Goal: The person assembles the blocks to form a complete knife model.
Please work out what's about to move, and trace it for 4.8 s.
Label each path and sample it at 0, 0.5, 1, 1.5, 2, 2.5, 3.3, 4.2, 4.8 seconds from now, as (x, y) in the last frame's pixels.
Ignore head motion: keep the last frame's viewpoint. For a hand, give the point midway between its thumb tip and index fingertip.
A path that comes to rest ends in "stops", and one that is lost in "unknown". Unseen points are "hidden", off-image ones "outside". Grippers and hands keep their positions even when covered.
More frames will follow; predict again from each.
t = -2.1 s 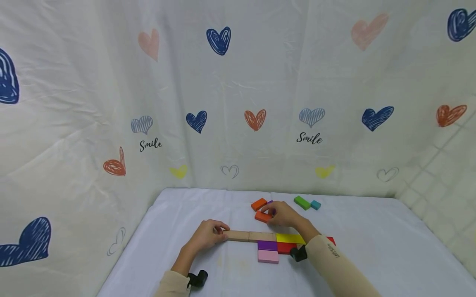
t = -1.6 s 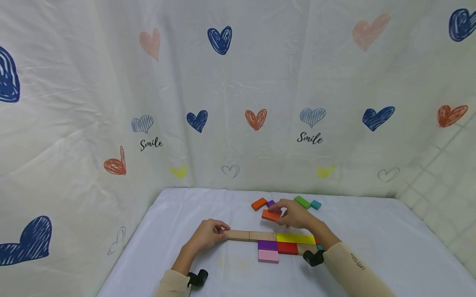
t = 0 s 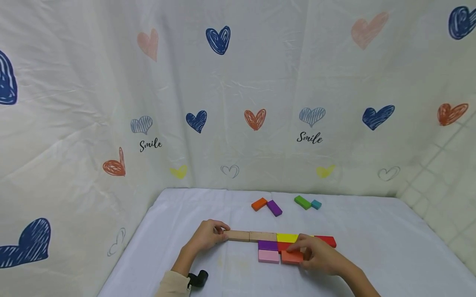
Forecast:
right hand: (299, 261) (299, 262) (301, 261) (300, 261) (299, 261) (299, 254) (286, 212) (280, 209) (283, 213)

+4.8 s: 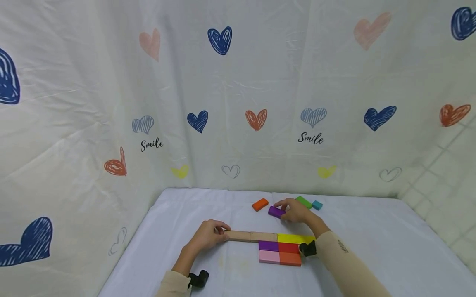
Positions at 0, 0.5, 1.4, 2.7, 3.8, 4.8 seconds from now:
purple rectangular block: (277, 212) (281, 214) (311, 241) (313, 261) stops
right hand: (284, 213) (288, 216) (317, 245) (322, 264) (324, 263) (321, 230)

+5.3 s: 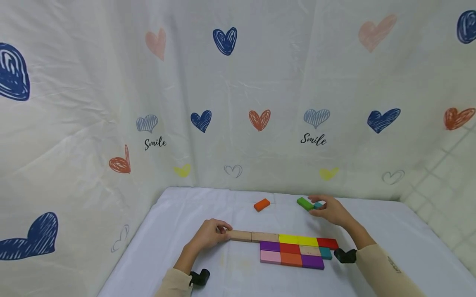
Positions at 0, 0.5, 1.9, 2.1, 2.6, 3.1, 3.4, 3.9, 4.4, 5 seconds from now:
green rectangular block: (305, 204) (305, 204) (305, 212) (305, 218) (301, 242) (290, 261) (282, 266) (275, 268) stops
right hand: (315, 206) (313, 207) (312, 216) (312, 222) (308, 245) (297, 263) (289, 269) (283, 271) stops

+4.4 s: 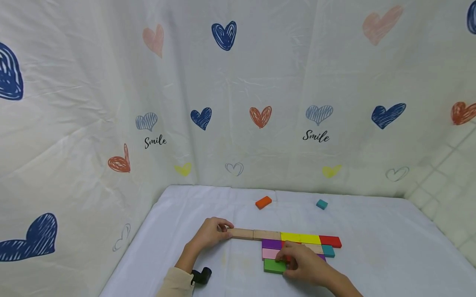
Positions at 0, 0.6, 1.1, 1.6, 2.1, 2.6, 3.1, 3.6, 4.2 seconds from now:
orange rectangular block: (263, 202) (263, 202) (263, 202) (263, 202) (263, 202) (263, 202) (263, 205) (265, 208) (279, 213)
right hand: (285, 271) (285, 272) (284, 269) (284, 225) (275, 205) (272, 204) (270, 205) (272, 210) (285, 215)

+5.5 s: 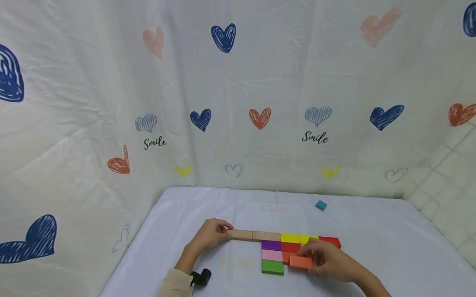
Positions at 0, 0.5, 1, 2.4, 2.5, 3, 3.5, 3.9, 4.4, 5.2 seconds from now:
right hand: (309, 264) (306, 270) (306, 271) (306, 269) (307, 264) (319, 216) (325, 206) (327, 206) (327, 208) (327, 212)

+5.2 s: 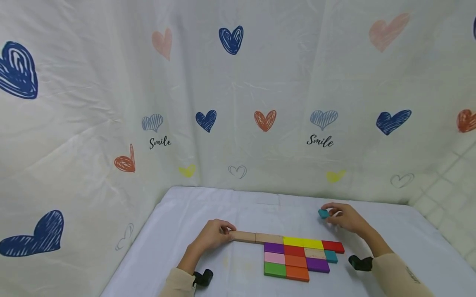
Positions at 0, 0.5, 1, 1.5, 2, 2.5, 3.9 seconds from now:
small teal block: (324, 214) (329, 230) (329, 255) (320, 269) (317, 275) (316, 276) hidden
right hand: (331, 216) (336, 233) (335, 258) (324, 273) (321, 279) (320, 279) unknown

